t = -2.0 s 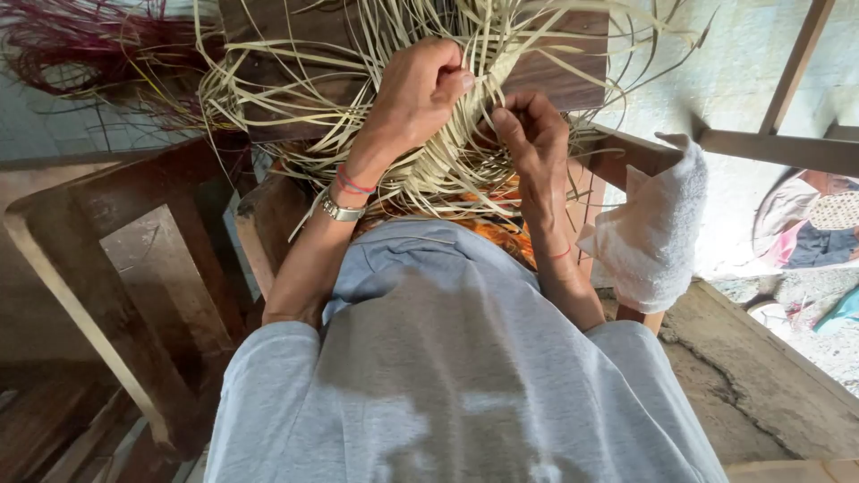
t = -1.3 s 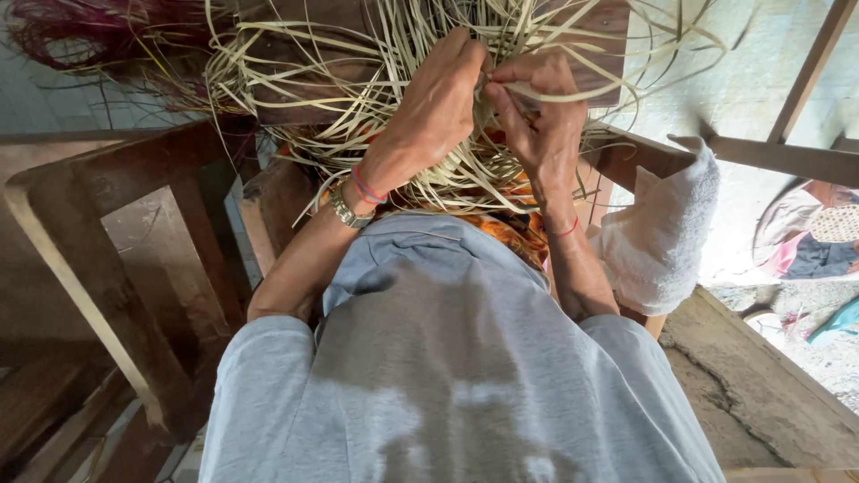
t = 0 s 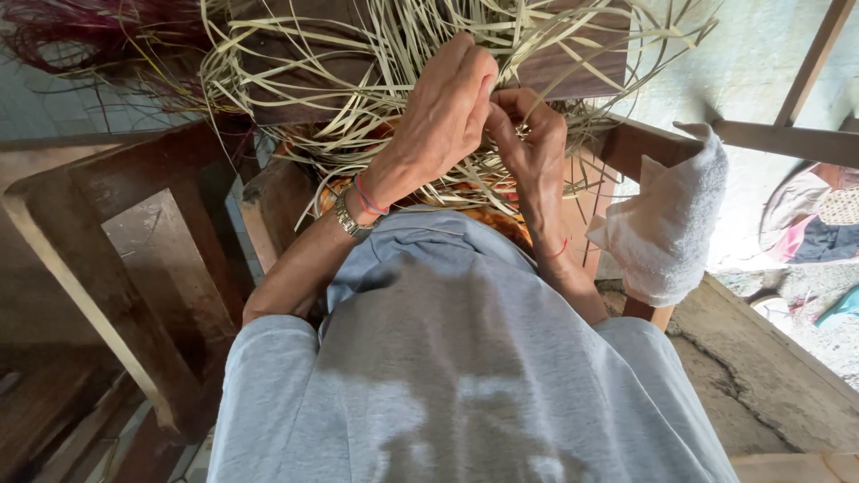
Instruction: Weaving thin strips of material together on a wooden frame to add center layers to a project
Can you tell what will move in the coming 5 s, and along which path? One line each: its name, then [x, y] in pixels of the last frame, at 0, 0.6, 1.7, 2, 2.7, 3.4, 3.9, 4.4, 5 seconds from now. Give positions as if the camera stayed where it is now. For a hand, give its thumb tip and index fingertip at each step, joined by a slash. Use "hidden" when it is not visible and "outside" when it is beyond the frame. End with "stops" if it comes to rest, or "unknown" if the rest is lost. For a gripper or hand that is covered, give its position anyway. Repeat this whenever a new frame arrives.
pale palm-strip weaving: [476, 114] [479, 111] [471, 114] [469, 112] [481, 110] [494, 106] [484, 95] [487, 91] [500, 96]
left hand: [483, 74]/[484, 88] [487, 87]/[489, 80] [476, 68]/[472, 75] [483, 55]/[474, 74] [479, 65]/[485, 66] [486, 71]/[495, 62] [486, 53]/[491, 54] [486, 49]/[488, 54] [500, 64]/[506, 54]
right hand: [487, 107]/[485, 114] [519, 64]/[525, 76] [526, 31]/[561, 69] [486, 142]/[496, 135] [519, 97]/[521, 106] [532, 44]/[538, 44] [521, 55]/[519, 37] [531, 81]/[520, 102] [548, 31]/[552, 49]

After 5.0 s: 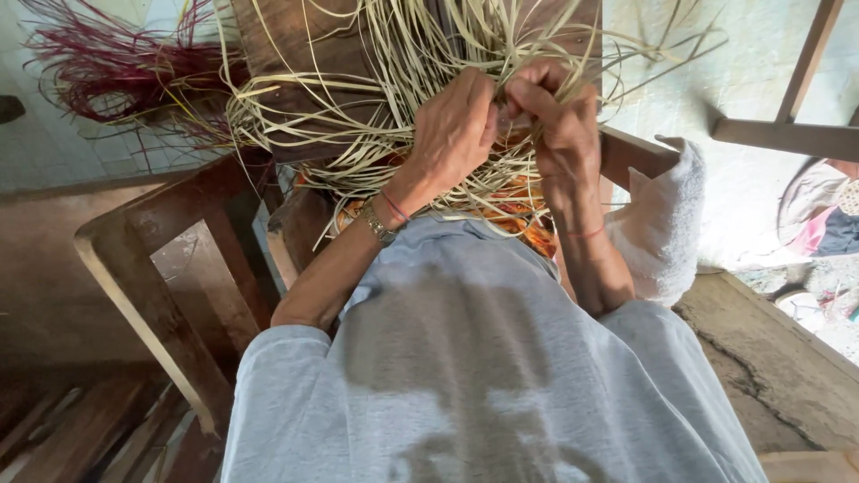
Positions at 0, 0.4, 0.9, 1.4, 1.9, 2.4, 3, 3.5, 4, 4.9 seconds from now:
pale palm-strip weaving: [486, 131] [472, 135] [481, 139] [474, 137] [478, 136] [458, 141] [462, 141] [449, 147] [442, 152] [410, 167]
single pale palm strip: hidden hidden hidden hidden [556, 385] [326, 169] [298, 62] [316, 84] hidden hidden
left hand: [487, 100]/[490, 93] [494, 92]/[488, 103] [495, 94]/[488, 104] [495, 99]/[489, 105] [498, 89]/[485, 104] [462, 95]/[439, 117] [467, 72]/[468, 81] [445, 47]/[445, 57] unknown
right hand: [518, 80]/[524, 94] [648, 34]/[626, 32] [524, 134]/[517, 118] [500, 129]/[496, 130] [501, 323]/[482, 317] [484, 108]/[483, 83] [485, 86]/[487, 81] [494, 86]/[488, 95] [480, 99]/[485, 92] [461, 84]/[456, 103]

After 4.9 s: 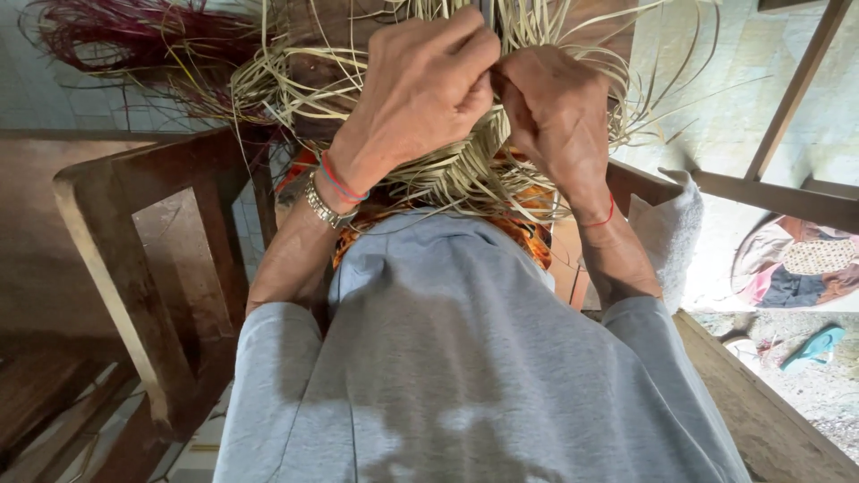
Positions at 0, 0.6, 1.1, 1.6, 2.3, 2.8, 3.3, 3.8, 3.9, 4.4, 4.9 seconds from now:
pale palm-strip weaving: [472, 141] [476, 132] [498, 125] [498, 125] [498, 125] [506, 124] [504, 125] [497, 131] [498, 132] [501, 131] [507, 125]
single pale palm strip: hidden hidden [397, 162] [311, 172] hidden hidden hidden hidden hidden hidden hidden
left hand: [469, 70]/[470, 72] [447, 10]/[453, 13] unknown
right hand: [517, 75]/[510, 92] [487, 137]/[497, 160] [498, 178]/[492, 177] [439, 167]/[435, 158] [395, 147]/[385, 120] [376, 183]/[351, 143] [348, 244]/[342, 243] [521, 117]/[512, 118] [526, 98]/[524, 89] [512, 106]/[514, 103] [516, 141]/[516, 149]

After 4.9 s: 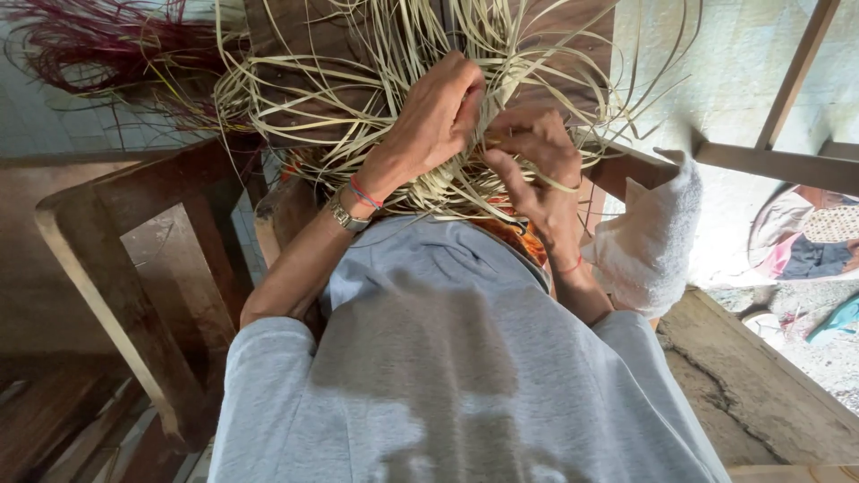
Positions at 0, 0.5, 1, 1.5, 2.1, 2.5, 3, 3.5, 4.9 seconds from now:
pale palm-strip weaving: [470, 134] [470, 137] [475, 138] [500, 134] [503, 128] [498, 134] [490, 145] [479, 138] [501, 138]
left hand: [462, 101]/[471, 102] [469, 101]/[476, 105] [470, 102]/[477, 107] [489, 99]/[488, 113] [483, 102]/[487, 110] [488, 100]/[487, 110] [480, 118]/[486, 119] [480, 109]/[484, 115] [493, 112]/[493, 117]
right hand: [487, 146]/[491, 153] [490, 127]/[486, 135] [498, 131]/[496, 138] [488, 135]/[490, 126] [489, 133]/[489, 126] [489, 138]/[489, 131] [580, 92]/[571, 88] [502, 121]/[500, 118] [526, 124]/[519, 124]

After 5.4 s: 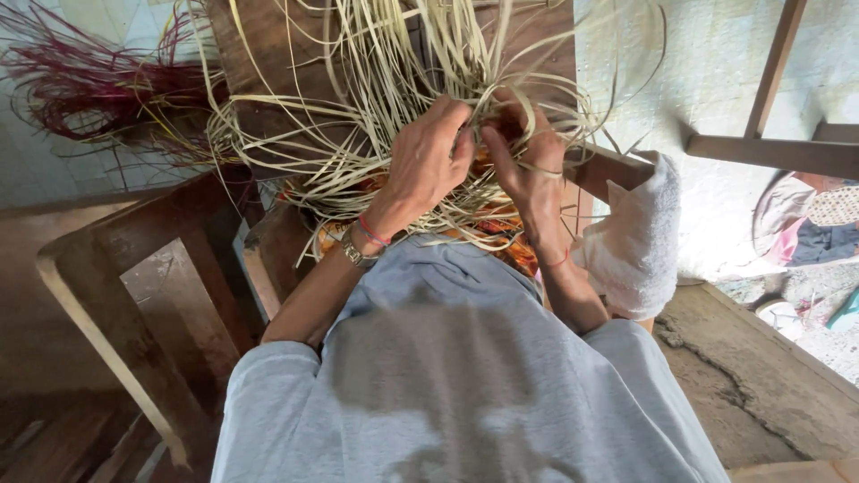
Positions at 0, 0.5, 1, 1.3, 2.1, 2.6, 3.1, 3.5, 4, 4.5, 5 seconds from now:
left hand: [463, 129]/[462, 128] [463, 120]/[461, 119] [465, 127]/[466, 124] [468, 137]/[471, 136] [470, 120]/[468, 126] [480, 121]/[470, 115] [473, 124]/[472, 126] [471, 123]/[476, 117] [472, 111]/[465, 102] [484, 115]/[479, 122] [491, 96]/[468, 115]
right hand: [491, 127]/[493, 104] [483, 159]/[482, 153] [493, 145]/[489, 148] [524, 116]/[514, 116] [495, 183]/[527, 138] [561, 283]/[566, 260] [558, 111]/[574, 81] [503, 129]/[498, 95] [479, 125]/[491, 122] [513, 172]/[522, 149] [807, 318]/[786, 306]

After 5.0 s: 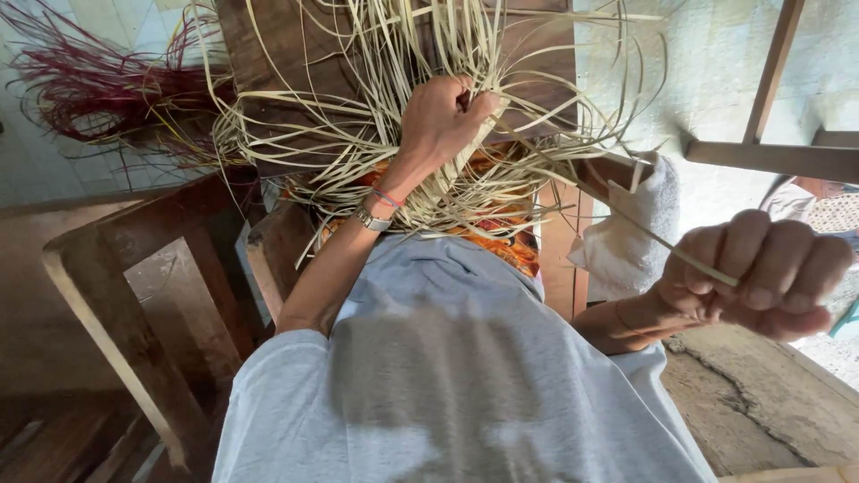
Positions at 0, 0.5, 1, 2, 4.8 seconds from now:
pale palm-strip weaving: [459, 154] [463, 141] [465, 149] [434, 157] [437, 157]
single pale palm strip: [644, 231] [577, 147] [273, 168] hidden hidden
left hand: [491, 99]/[468, 117] [473, 185]/[484, 191] [458, 116]/[454, 116] [357, 58]/[363, 68] unknown
right hand: [799, 306]/[779, 297] [671, 173]/[617, 168] [483, 121]/[479, 106] [465, 108]/[466, 115] [487, 125]/[480, 116]

